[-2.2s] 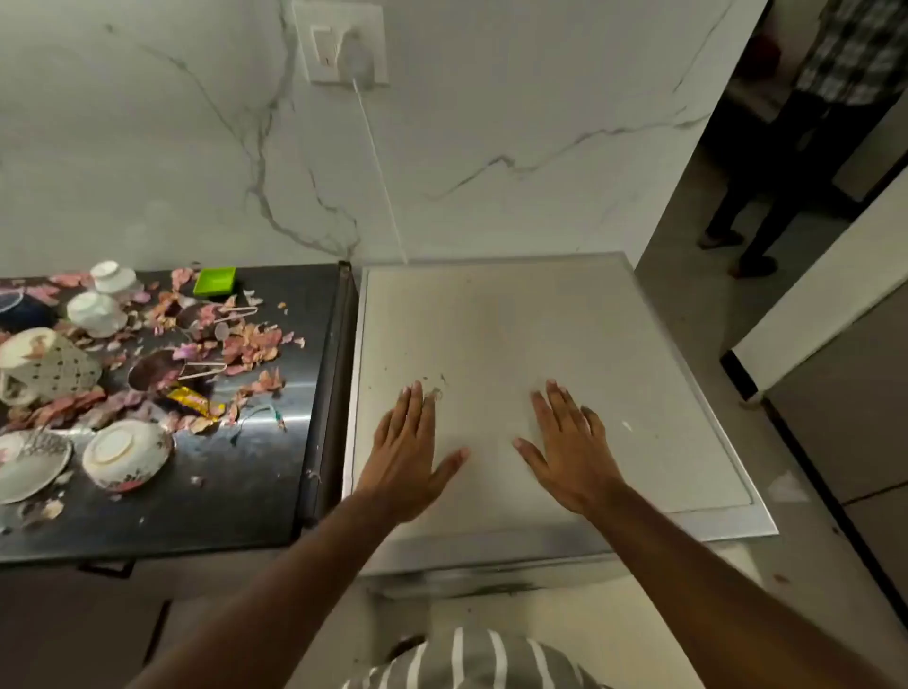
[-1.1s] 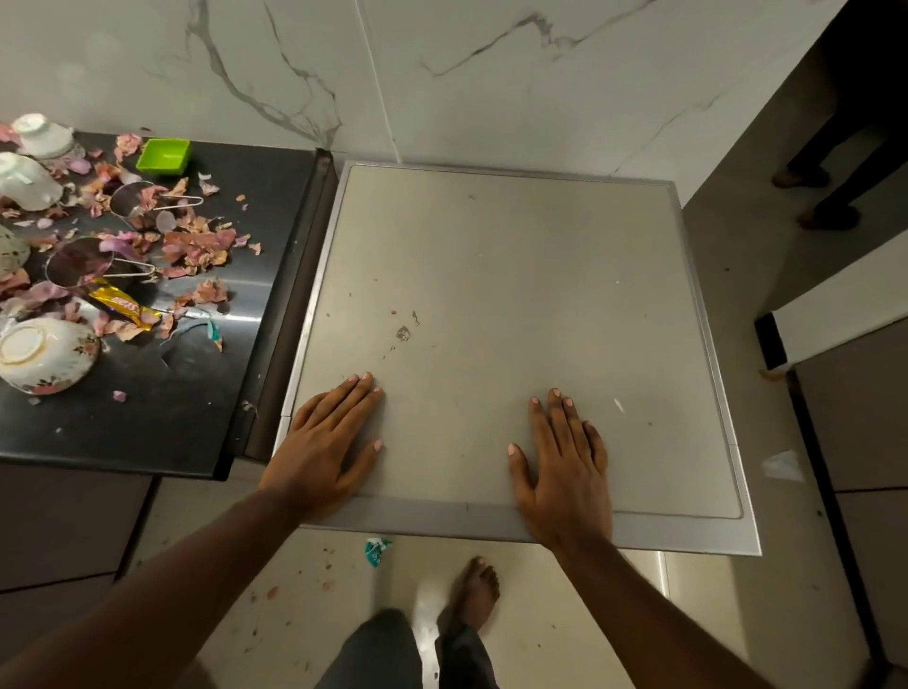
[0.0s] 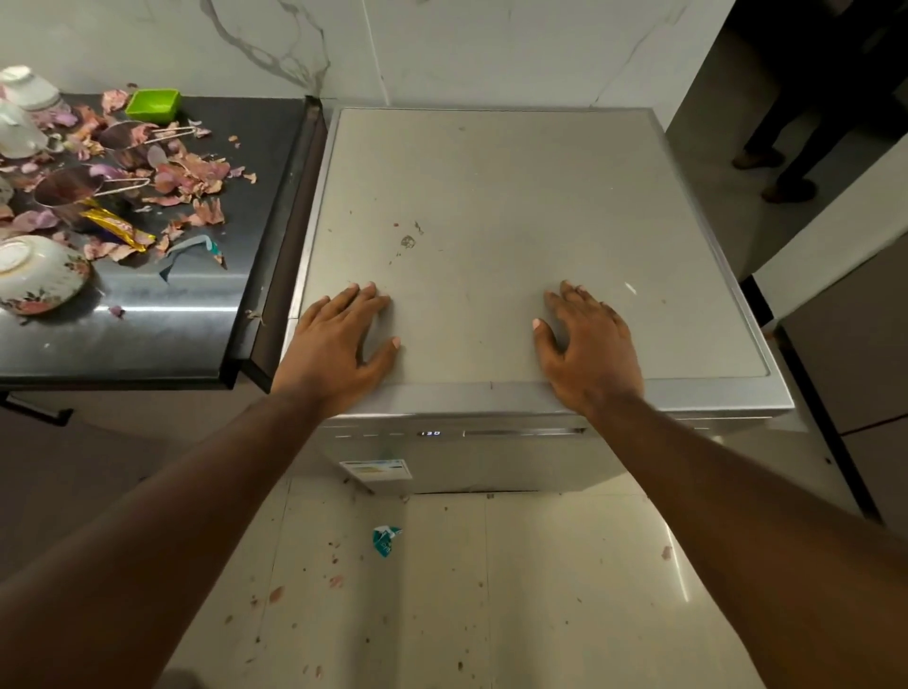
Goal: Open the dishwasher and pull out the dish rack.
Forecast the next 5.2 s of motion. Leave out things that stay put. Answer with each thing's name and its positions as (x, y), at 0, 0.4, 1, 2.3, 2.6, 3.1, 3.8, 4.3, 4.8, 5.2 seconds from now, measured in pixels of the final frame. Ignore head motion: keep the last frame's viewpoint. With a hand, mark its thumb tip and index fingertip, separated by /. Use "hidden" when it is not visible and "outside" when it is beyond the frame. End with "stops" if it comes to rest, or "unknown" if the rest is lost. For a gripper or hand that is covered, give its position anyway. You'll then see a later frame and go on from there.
left hand: (394, 340)/(383, 292) (389, 336)/(381, 296) (389, 333)/(383, 294) (385, 328)/(384, 295) (384, 328)/(385, 297) (384, 327)/(383, 296) (383, 334)/(381, 300) (393, 336)/(383, 311) (358, 12)/outside outside
right hand: (541, 321)/(554, 290) (541, 320)/(553, 295) (541, 320)/(555, 296) (545, 426)/(529, 410) (539, 426)/(526, 411) (543, 429)/(527, 410) (533, 425)/(519, 419) (481, 296)/(506, 293) (462, 321)/(492, 276) (457, 308)/(486, 265)

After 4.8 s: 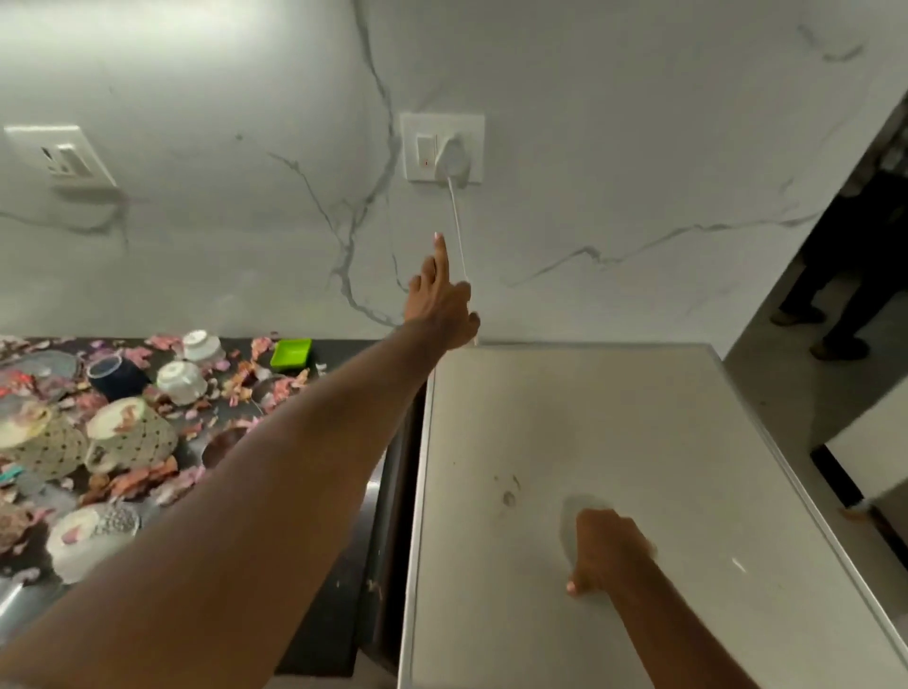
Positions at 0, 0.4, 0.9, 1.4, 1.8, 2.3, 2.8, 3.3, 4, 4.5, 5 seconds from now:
left hand: (475, 319)/(462, 305) (459, 239)/(444, 238) (543, 619)/(525, 547) outside outside outside outside outside outside outside/(526, 686) outside
right hand: (569, 593)/(590, 532) (562, 572)/(582, 517) (567, 592)/(598, 551) outside outside outside outside outside outside outside outside/(565, 688)

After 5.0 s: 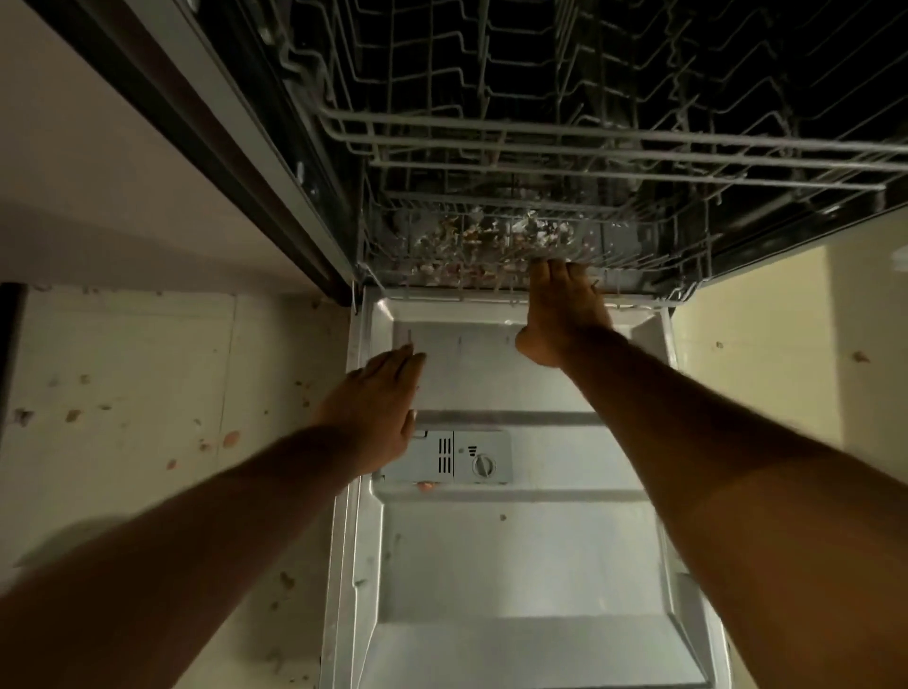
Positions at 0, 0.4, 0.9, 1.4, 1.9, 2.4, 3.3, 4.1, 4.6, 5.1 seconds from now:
lower wire dish rack: (525, 244) (536, 321) (547, 463) (566, 494) (566, 494) (566, 494) (566, 494) (568, 518) (568, 531) (520, 480)
upper wire dish rack: (582, 71) (582, 71) (582, 71) (582, 71) (608, 71) (614, 267) (635, 430) (653, 452) stops
left hand: (417, 406)/(421, 342) (486, 488)/(494, 405) (486, 673)/(527, 607) (525, 417)/(584, 355) (472, 285)/(462, 169) (467, 572)/(453, 517) outside unknown
right hand: (518, 343)/(539, 261) (526, 483)/(547, 409) (544, 681)/(552, 612) (589, 513)/(589, 478) (640, 295)/(709, 199) (662, 554)/(696, 505) outside unknown

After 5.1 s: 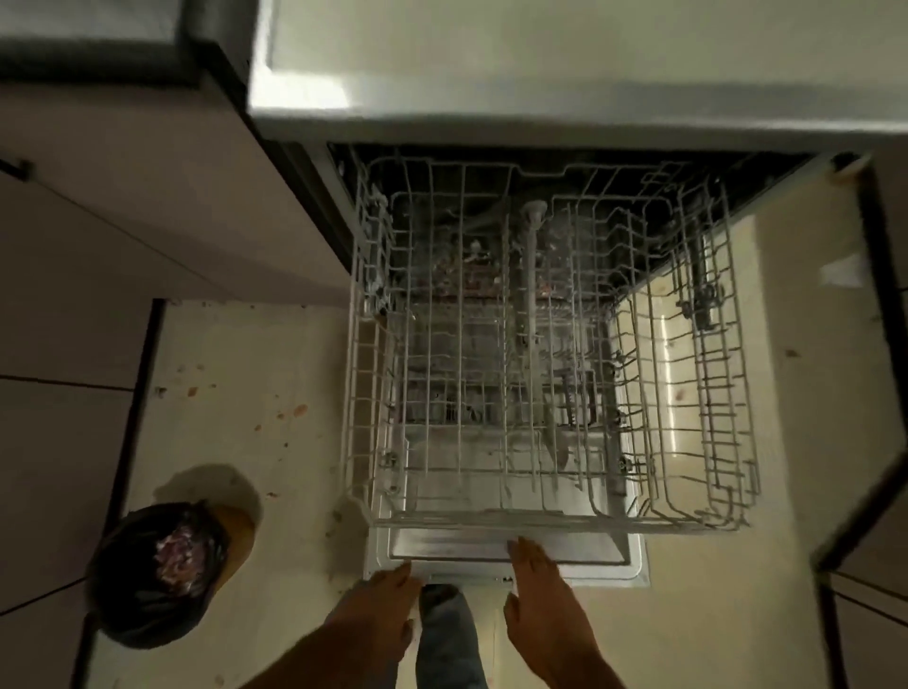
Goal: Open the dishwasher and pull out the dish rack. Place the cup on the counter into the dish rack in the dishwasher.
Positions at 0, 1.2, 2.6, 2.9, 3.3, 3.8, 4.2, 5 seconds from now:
white cup with red flowers: hidden outside outside outside outside outside outside (404, 410)
left hand: (414, 614)/(426, 563) outside/(14, 613) outside outside outside outside outside (275, 190)/(355, 107)
right hand: (509, 583)/(516, 526) (61, 628)/(112, 459) outside outside outside outside outside (360, 401)/(452, 411)

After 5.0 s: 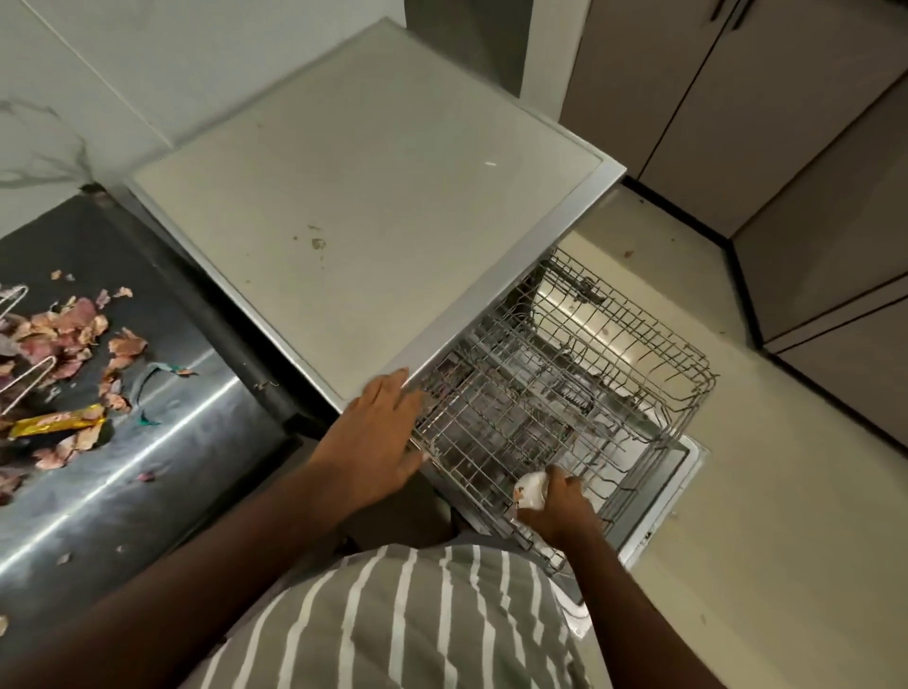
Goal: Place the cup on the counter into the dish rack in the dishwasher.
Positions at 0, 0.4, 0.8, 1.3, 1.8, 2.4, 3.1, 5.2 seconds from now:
white cup with red flowers: (535, 493) (526, 486) (519, 482) (533, 510) (512, 517) stops
white cup with grey patterned band: outside outside outside outside outside outside outside (478, 474)
left hand: (430, 450)/(423, 382) (409, 428)/(401, 376) (408, 420)/(402, 378) (407, 426)/(400, 372) (295, 450)/(287, 398) outside outside (281, 467)/(266, 438)
right hand: (512, 513)/(551, 468) (501, 511)/(525, 468) (526, 519)/(527, 509) (546, 529)/(542, 502) (370, 439)/(373, 439) (119, 512)/(116, 472) (72, 509)/(60, 453) (486, 467)/(474, 463)

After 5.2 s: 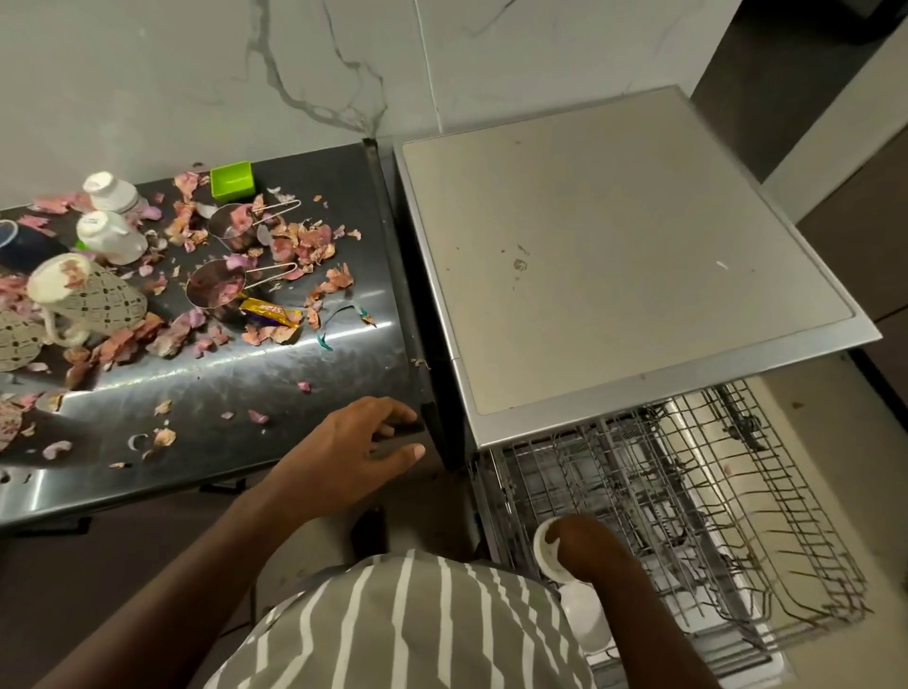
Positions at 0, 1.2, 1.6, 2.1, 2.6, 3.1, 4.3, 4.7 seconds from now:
cream mug with dotted lattice: (85, 297) (85, 297) (80, 288) (107, 252) (365, 330) (569, 383) (539, 479) (539, 475)
left hand: (417, 449)/(414, 415) (68, 364)/(17, 332) (102, 302)/(28, 249) (81, 240)/(48, 231) (308, 305)/(359, 311) (448, 453)/(435, 466) (369, 497)/(355, 479) (381, 480)/(369, 462)
right hand: (565, 547)/(552, 534) (194, 400)/(188, 375) (202, 383)/(197, 360) (259, 369)/(257, 336) (331, 375)/(360, 325) (564, 402)/(589, 384) (536, 488)/(545, 440) (531, 488)/(547, 435)

